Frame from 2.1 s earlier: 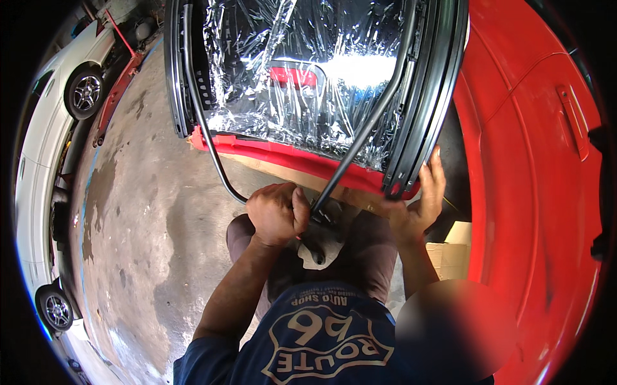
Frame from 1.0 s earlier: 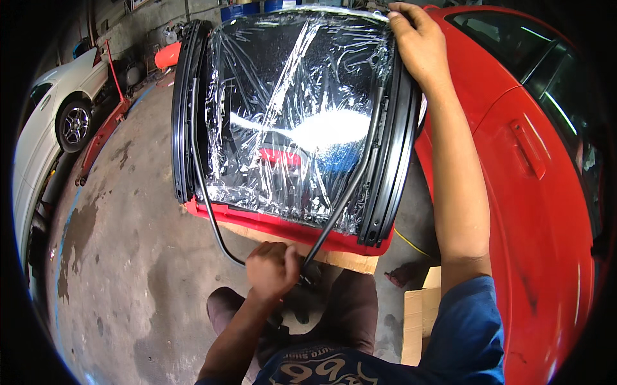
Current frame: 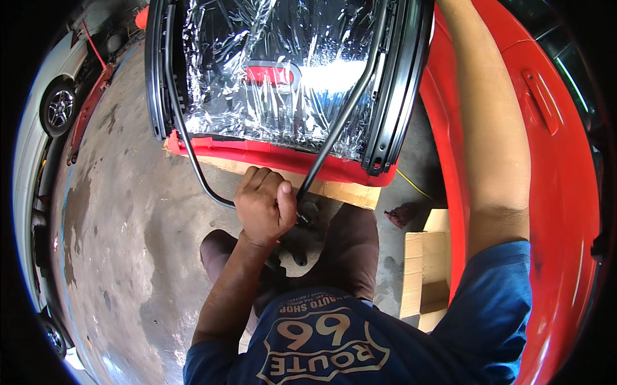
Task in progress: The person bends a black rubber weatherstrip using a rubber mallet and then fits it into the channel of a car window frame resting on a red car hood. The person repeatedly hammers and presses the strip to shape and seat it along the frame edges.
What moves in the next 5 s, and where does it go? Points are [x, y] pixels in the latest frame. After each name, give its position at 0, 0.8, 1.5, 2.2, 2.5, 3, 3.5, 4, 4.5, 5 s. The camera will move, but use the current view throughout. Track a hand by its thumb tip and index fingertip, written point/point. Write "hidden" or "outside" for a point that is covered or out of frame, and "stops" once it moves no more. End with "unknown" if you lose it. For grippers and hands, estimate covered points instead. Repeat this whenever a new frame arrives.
black rubber weatherstrip: [263, 212] [263, 213] [264, 212] [263, 212] [267, 215] [278, 216] [277, 216] [266, 215] stops
left hand: [289, 175]/[284, 187] [317, 198]/[294, 198] [286, 171]/[279, 187] [290, 178]/[281, 187] [322, 218]/[297, 188] [377, 185]/[331, 114] [369, 170]/[325, 115] [343, 202]/[312, 157] [340, 196]/[314, 159] [341, 196]/[309, 158]

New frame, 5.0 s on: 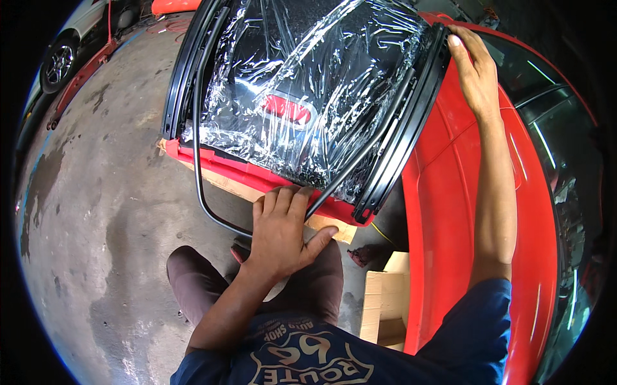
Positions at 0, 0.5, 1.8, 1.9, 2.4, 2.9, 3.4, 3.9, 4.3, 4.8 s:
left hand: [332, 229]/[308, 191] [323, 234]/[299, 199] [316, 219]/[298, 228] [315, 220]/[297, 228] [323, 236]/[305, 217] [361, 231]/[342, 166] [352, 238]/[326, 174] [298, 208]/[281, 223] [308, 218]/[284, 224] [315, 230]/[286, 229]
right hand: [453, 35]/[454, 28] [442, 42]/[448, 26] [448, 28]/[456, 20] [449, 28]/[455, 20] [445, 23]/[438, 21] [456, 25]/[445, 16] [452, 32]/[442, 21] [431, 102]/[458, 67] [351, 234]/[400, 179] [348, 230]/[403, 188]

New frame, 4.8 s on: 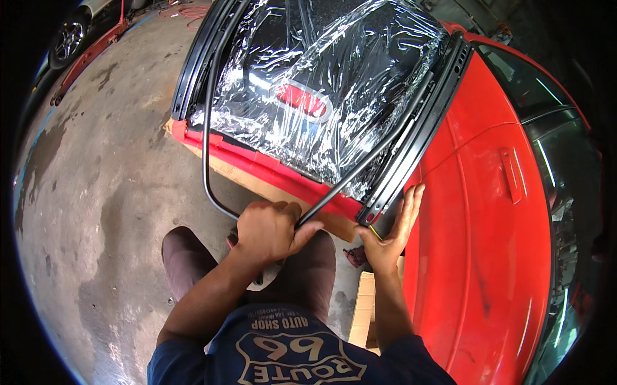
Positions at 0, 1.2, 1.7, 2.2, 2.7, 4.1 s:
right hand: [352, 227]/[410, 190] [351, 211]/[397, 190] [380, 193]/[400, 185] [428, 186]/[427, 172] [452, 24]/[467, 18] [465, 31]/[468, 35]

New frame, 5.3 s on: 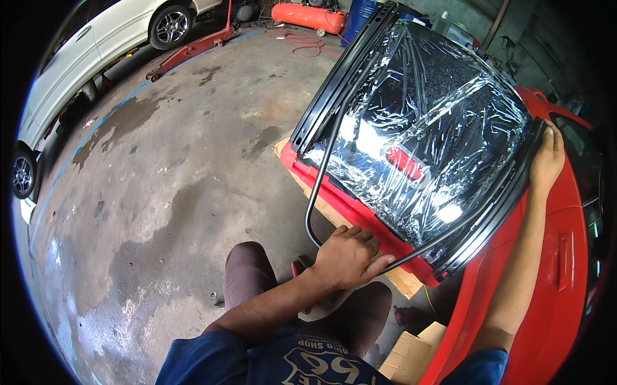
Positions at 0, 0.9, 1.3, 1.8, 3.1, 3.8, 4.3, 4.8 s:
black rubber weatherstrip: [342, 264] [350, 271] [359, 270] [362, 270] [350, 268] [357, 270] [349, 267] [351, 268]
black car window frame with plastic-wrapped glass: [429, 140] [427, 141] [415, 142] [418, 142] [415, 139] [425, 137] [415, 140] [415, 140]
left hand: [386, 258]/[371, 251] [419, 280]/[410, 241] [431, 283]/[422, 226] [431, 290]/[425, 226] [430, 281]/[412, 240] [439, 272]/[415, 245] [431, 277]/[414, 241] [435, 277]/[413, 243]
right hand: [550, 129]/[546, 119] [547, 127]/[547, 116] [539, 124]/[540, 119] [548, 122]/[545, 116] [544, 112]/[541, 110] [542, 107]/[544, 105] [543, 112]/[542, 109] [545, 111]/[550, 106]

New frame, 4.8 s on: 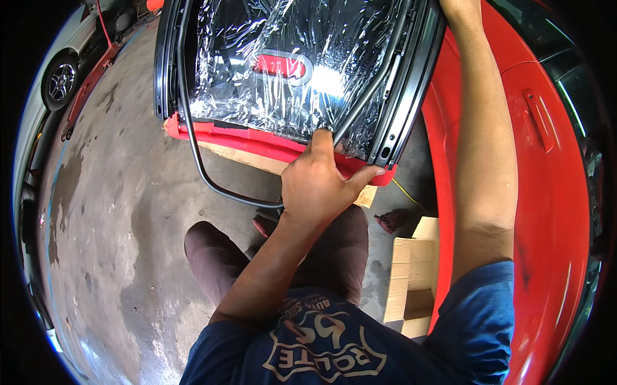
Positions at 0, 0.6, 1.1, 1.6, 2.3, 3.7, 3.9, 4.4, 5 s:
black rubber weatherstrip: [271, 205] [269, 206] [263, 203] [263, 206] [263, 204] [259, 205] [260, 207] [252, 204] [252, 204]
black car window frame with plastic-wrapped glass: [294, 40] [295, 40] [301, 38] [298, 32] [298, 32] [308, 35] [308, 34] [291, 30] [301, 31]
left hand: [378, 174]/[331, 146] [370, 179]/[333, 143] [362, 178]/[331, 147] [358, 180]/[331, 151] [351, 178]/[331, 149] [266, 156]/[262, 160] [203, 152]/[208, 157] [201, 105]/[167, 114] [206, 135]/[157, 122]

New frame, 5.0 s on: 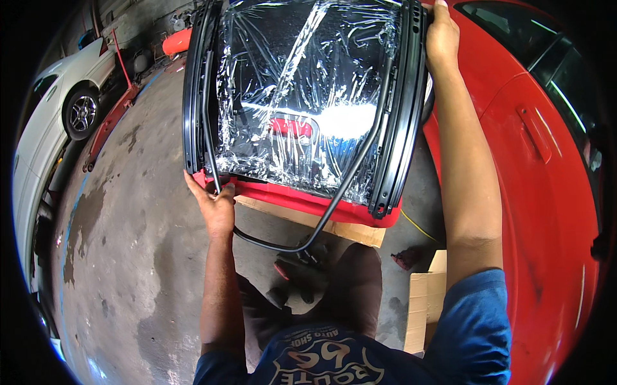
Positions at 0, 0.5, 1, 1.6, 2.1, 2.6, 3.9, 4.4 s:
left hand: [230, 187]/[185, 172] [230, 185]/[186, 172] [232, 186]/[188, 171] [234, 188]/[189, 171] [234, 188]/[189, 172] [237, 187]/[190, 173] [211, 212]/[211, 201] [236, 344]/[241, 348]
right hand: [441, 2]/[418, 7] outside/[417, 5] [441, 1]/[419, 6] [440, 4]/[418, 5] [447, 5]/[418, 6] [454, 6]/[418, 7] unknown

